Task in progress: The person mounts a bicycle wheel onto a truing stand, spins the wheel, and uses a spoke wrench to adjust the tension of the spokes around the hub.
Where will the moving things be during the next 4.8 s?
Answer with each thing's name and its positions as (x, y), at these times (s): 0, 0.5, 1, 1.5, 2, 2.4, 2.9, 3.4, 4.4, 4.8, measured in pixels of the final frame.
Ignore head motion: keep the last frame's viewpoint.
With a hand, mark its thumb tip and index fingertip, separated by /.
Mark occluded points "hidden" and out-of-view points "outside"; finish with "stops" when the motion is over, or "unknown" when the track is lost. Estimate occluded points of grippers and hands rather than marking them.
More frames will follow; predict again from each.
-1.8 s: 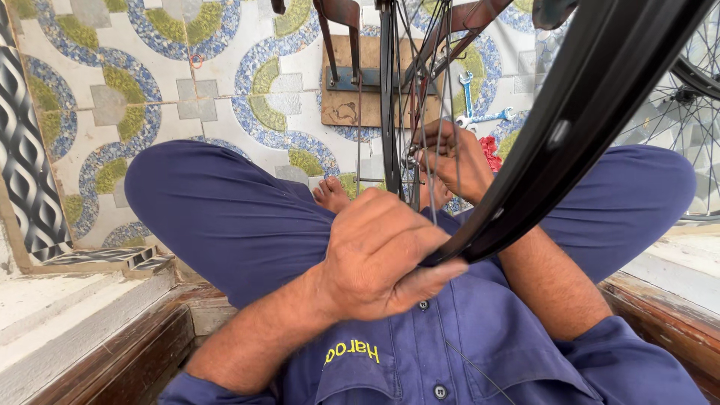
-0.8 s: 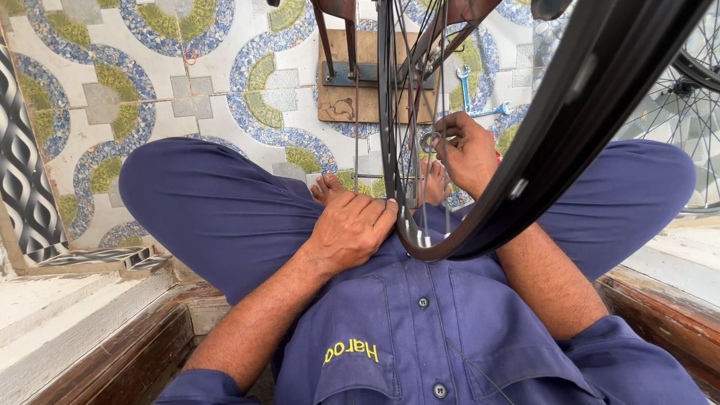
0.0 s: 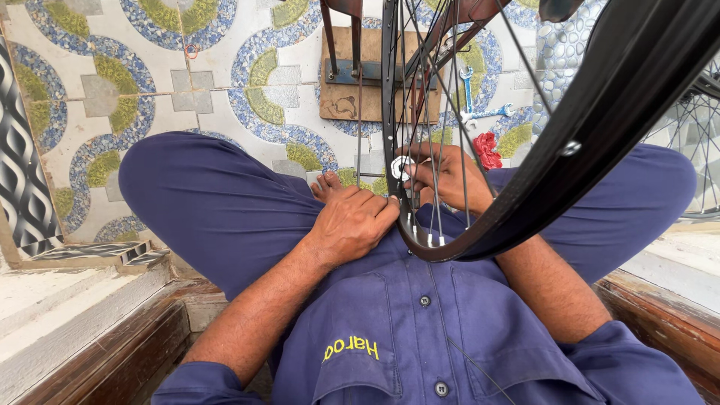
black spoked bicycle wheel: (512, 118) (513, 127) (510, 121) (498, 88) (501, 81) (513, 77) (512, 104) (503, 117) (508, 113) (509, 96)
small round silver spoke wrench: (403, 168) (402, 176) (399, 177) (427, 155) (402, 161) (410, 159) (391, 167) (406, 164) (398, 172) (419, 162)
left hand: (387, 214)/(392, 202) (388, 214)/(394, 202) (389, 216)/(392, 203) (401, 139)/(400, 130) (408, 175)/(413, 145) (412, 161)/(391, 142) (404, 147)/(388, 100) (405, 151)/(388, 105) (407, 158)/(391, 110) (398, 140)/(400, 119)
right hand: (410, 170)/(401, 157) (403, 183)/(389, 163) (388, 183)/(406, 169) (429, 160)/(425, 141) (412, 168)/(406, 152) (413, 158)/(409, 151) (400, 166)/(399, 156) (410, 154)/(411, 136) (390, 183)/(412, 165) (419, 165)/(416, 150)

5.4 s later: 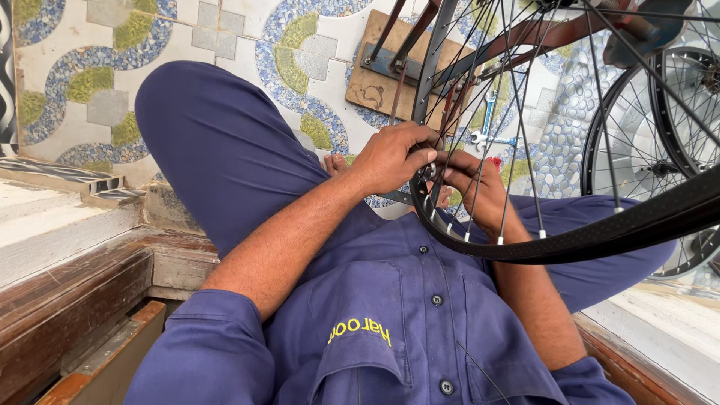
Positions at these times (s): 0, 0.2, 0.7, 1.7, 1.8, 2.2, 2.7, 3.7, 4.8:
black spoked bicycle wheel: (551, 124) (557, 129) (551, 126) (542, 154) (543, 153) (544, 153) (559, 154) (538, 162) (544, 163)
small round silver spoke wrench: (429, 171) (425, 173) (426, 173) (428, 173) (430, 173) (445, 163) (464, 150) (470, 151) (429, 175)
left hand: (433, 155)/(434, 143) (429, 154)/(433, 139) (435, 165)/(424, 142) (452, 165)/(440, 128) (451, 164)/(440, 128) (458, 163)/(443, 123) (453, 262)/(454, 241) (407, 215)/(416, 202) (417, 228)/(422, 217)
right hand: (443, 173)/(431, 159) (439, 172)/(429, 159) (441, 178)/(448, 159) (427, 175)/(437, 158) (425, 177)/(432, 160) (417, 169)/(428, 157) (454, 153)/(472, 128) (458, 152)/(481, 129) (428, 184)/(428, 161)

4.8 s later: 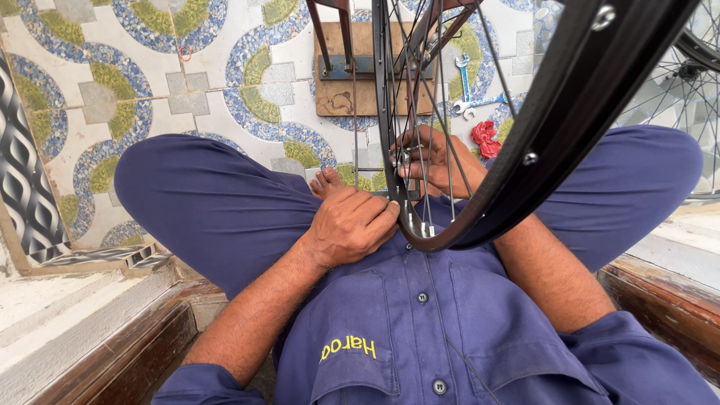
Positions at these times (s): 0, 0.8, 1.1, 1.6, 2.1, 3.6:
black spoked bicycle wheel: (501, 118) (502, 118) (504, 114) (491, 114) (514, 118) (515, 99)
left hand: (395, 219)/(394, 208) (391, 220)/(389, 207) (394, 217)/(392, 207) (372, 123)/(365, 118) (386, 125)/(384, 118) (398, 162)/(381, 139)
right hand: (402, 171)/(398, 148) (373, 165)/(406, 157) (394, 176)/(410, 163) (407, 154)/(400, 139) (399, 154)/(397, 142) (411, 170)/(399, 151)

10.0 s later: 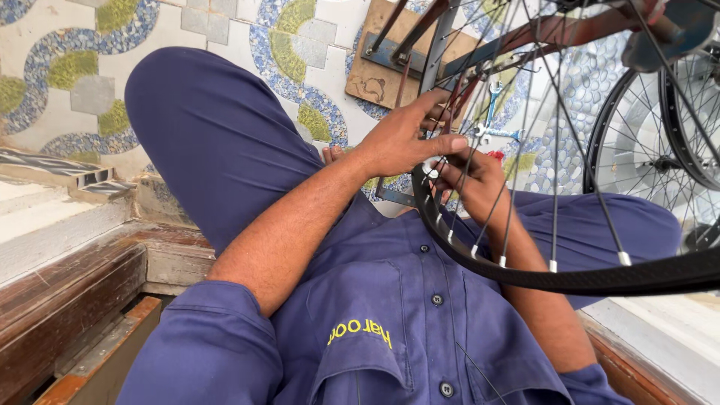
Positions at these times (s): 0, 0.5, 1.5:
right hand: (442, 164)/(437, 158) (425, 177)/(440, 170) (433, 174)/(433, 152)

